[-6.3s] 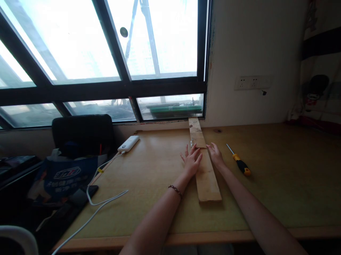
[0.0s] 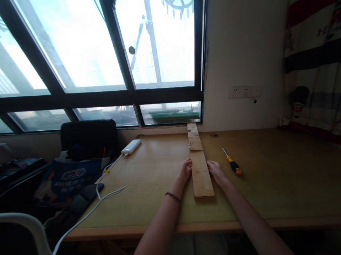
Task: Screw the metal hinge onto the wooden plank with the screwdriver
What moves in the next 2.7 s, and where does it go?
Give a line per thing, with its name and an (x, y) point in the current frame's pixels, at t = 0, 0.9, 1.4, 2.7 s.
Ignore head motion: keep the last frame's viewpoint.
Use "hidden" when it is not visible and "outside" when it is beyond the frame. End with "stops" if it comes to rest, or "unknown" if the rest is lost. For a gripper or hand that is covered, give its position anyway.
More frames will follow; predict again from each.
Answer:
long wooden plank with metal hinge: (198, 159) (201, 155) (237, 143) (247, 130)
small hinged wooden flap: (196, 145) (197, 139) (232, 129) (245, 122)

